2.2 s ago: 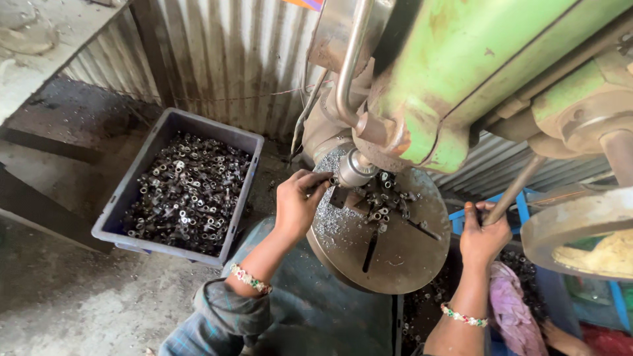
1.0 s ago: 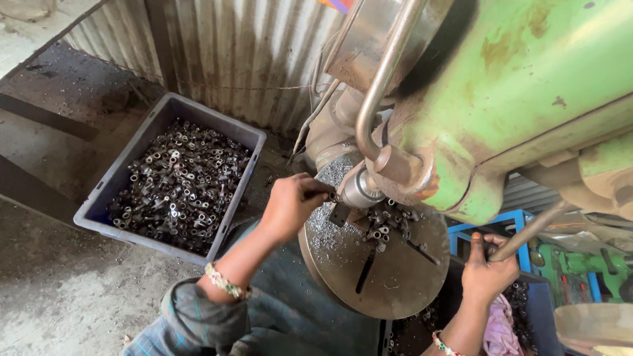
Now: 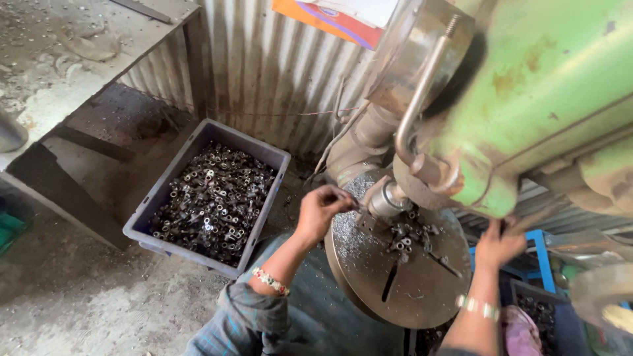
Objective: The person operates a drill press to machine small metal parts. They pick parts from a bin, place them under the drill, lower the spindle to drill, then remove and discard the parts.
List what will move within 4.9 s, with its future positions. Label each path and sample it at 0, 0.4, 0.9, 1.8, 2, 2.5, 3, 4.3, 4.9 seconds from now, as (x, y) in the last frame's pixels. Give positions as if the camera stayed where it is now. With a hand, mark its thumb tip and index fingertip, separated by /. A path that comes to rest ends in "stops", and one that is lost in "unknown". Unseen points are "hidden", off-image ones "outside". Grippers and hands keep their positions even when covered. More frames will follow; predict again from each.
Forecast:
steel drill press feed lever: (534, 218) (543, 236) (544, 237) (542, 231) (542, 229) (532, 219) (523, 209) (547, 221) (543, 225)
small metal part with ring ends: (350, 205) (348, 204) (350, 206) (358, 204) (322, 186) hidden hidden hidden hidden
small heap of dark metal parts: (409, 235) (409, 235) (409, 235) (409, 235) (409, 235) (409, 235) (416, 221) (400, 236) (409, 252)
left hand: (351, 199)/(350, 199) (354, 190)/(343, 204) (355, 194)/(346, 203) (364, 195)/(358, 203) (317, 176)/(317, 186) (423, 300)/(422, 282) (425, 195)/(394, 163) (440, 260)/(444, 241) (337, 208)/(337, 201)
right hand: (492, 200)/(499, 211) (492, 245)/(505, 251) (493, 240)/(501, 248) (486, 161)/(492, 170) (492, 226)/(500, 238) (476, 243)/(499, 237) (475, 230)/(485, 232) (495, 232)/(503, 239) (491, 236)/(502, 240)

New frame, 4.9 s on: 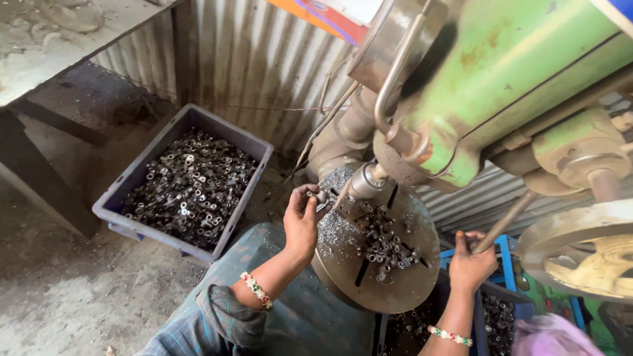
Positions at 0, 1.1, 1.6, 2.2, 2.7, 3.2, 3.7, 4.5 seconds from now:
steel drill press feed lever: (504, 222) hidden hidden hidden (490, 215) (495, 228) (500, 241) (493, 227)
small metal part with ring ends: (318, 197) (339, 196) hidden hidden (328, 197) (334, 195) (317, 186) (331, 198)
left hand: (316, 197)/(317, 191) (339, 195)/(344, 193) (301, 190)/(305, 192) (299, 194)/(301, 195) (329, 195)/(335, 195) (336, 194)/(342, 194) (319, 178)/(313, 184) (332, 185)/(328, 200)
right hand: (459, 232)/(469, 236) (469, 178)/(476, 181) (443, 220)/(449, 225) (446, 198)/(451, 203) (467, 194)/(469, 204) (464, 168)/(465, 179) (457, 256)/(469, 262) (458, 221)/(463, 231)

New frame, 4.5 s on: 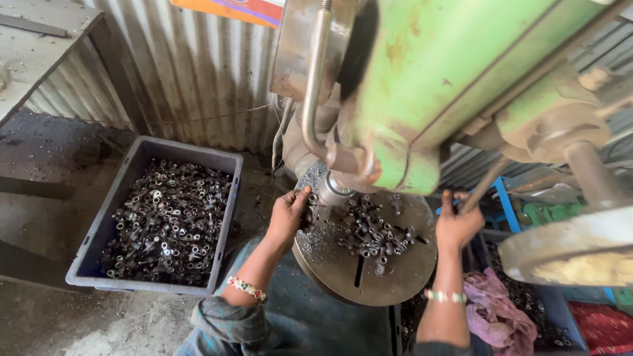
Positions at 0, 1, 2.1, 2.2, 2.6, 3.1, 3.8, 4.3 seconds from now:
steel drill press feed lever: (484, 186) (499, 200) (492, 186) (494, 187) (492, 183) (490, 223) (502, 211) (502, 212)
small metal part with ring ends: (311, 201) (308, 196) (287, 216) (291, 221) (258, 210) hidden hidden hidden
left hand: (308, 187)/(309, 203) (300, 187)/(306, 197) (261, 189)/(274, 211) (266, 193)/(277, 219) (227, 195)/(246, 207) (311, 215)/(297, 200) (337, 208)/(314, 187) (335, 210)/(323, 195)
right hand: (447, 188)/(454, 197) (459, 228)/(473, 229) (451, 209)/(462, 216) (451, 208)/(462, 215) (450, 207)/(461, 212) (457, 225)/(478, 231) (467, 239)/(488, 249) (467, 239)/(488, 248)

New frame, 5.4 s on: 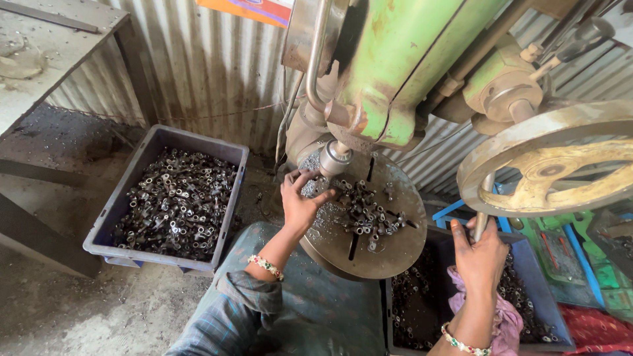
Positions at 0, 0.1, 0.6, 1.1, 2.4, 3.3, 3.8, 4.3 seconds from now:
steel drill press feed lever: (485, 200) (484, 200) (483, 198) (480, 204) (492, 194) (482, 190) (478, 188) (470, 181)
left hand: (334, 194)/(321, 175) (334, 193)/(322, 177) (327, 201)/(321, 186) (357, 239)/(358, 225) (315, 190)/(313, 178) (314, 181)/(316, 181) (296, 167)/(293, 176) (310, 172)/(301, 183)
right hand: (454, 222)/(472, 228) (453, 222)/(472, 228) (451, 223)/(471, 228) (449, 227)/(468, 232) (454, 226)/(469, 232) (419, 127)/(426, 130) (442, 213)/(454, 212) (436, 193)/(448, 196)

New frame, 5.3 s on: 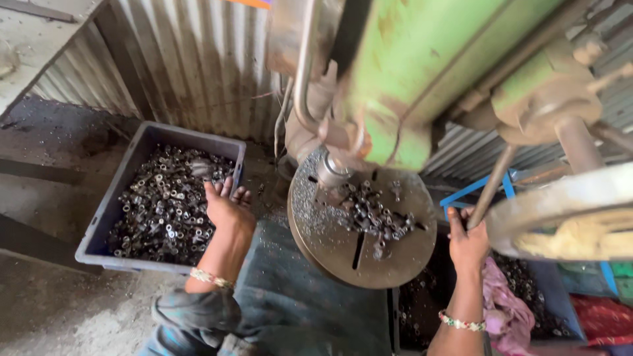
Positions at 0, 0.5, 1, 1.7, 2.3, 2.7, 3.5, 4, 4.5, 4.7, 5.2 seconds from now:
steel drill press feed lever: (493, 186) (470, 199) (486, 174) (494, 179) (493, 181) (492, 182) (479, 168) (486, 164) (494, 161) (465, 211) (469, 207)
small metal part with ring ends: hidden hidden (286, 193) (312, 178) (310, 179) (288, 172) (308, 185) (310, 185) hidden hidden hidden
left hand: (215, 183)/(228, 185) (350, 228)/(355, 209) (286, 187)/(286, 180) (311, 176)/(317, 174) (311, 181)/(314, 176) (295, 167)/(293, 170) (308, 173)/(304, 187) (313, 172)/(306, 182) (311, 234)/(315, 226) (357, 234)/(359, 219) (331, 229)/(328, 222)
right hand: (450, 206)/(461, 214) (444, 200)/(455, 209) (445, 201)/(456, 209) (449, 197)/(460, 207) (424, 105)/(431, 116) (450, 200)/(460, 205) (445, 161)/(445, 180) (446, 123)/(443, 127) (449, 211)/(462, 210) (441, 204)/(453, 208) (444, 206)/(457, 205)

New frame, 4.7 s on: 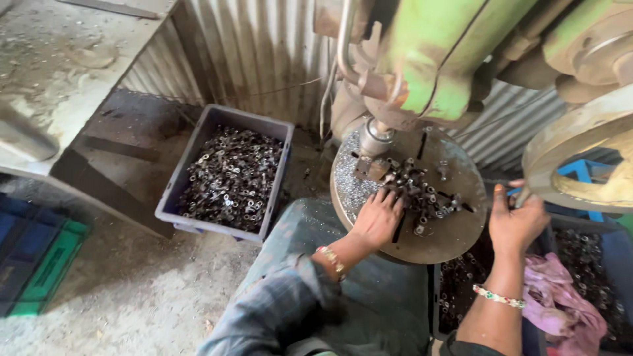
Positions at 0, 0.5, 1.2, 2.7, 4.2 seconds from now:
steel drill press feed lever: (524, 195) (530, 190) (557, 160) (542, 151) (565, 158)
small metal part with ring ends: hidden (364, 210) (346, 153) (355, 154) (356, 160)
left hand: (400, 213)/(404, 198) (374, 205)/(371, 198) (345, 144)/(341, 142) (355, 153)/(354, 151) (356, 148)/(350, 162)
right hand: (497, 187)/(510, 191) (499, 189)/(515, 187) (502, 190)/(520, 189) (510, 148)/(511, 144) (515, 185)/(515, 179)

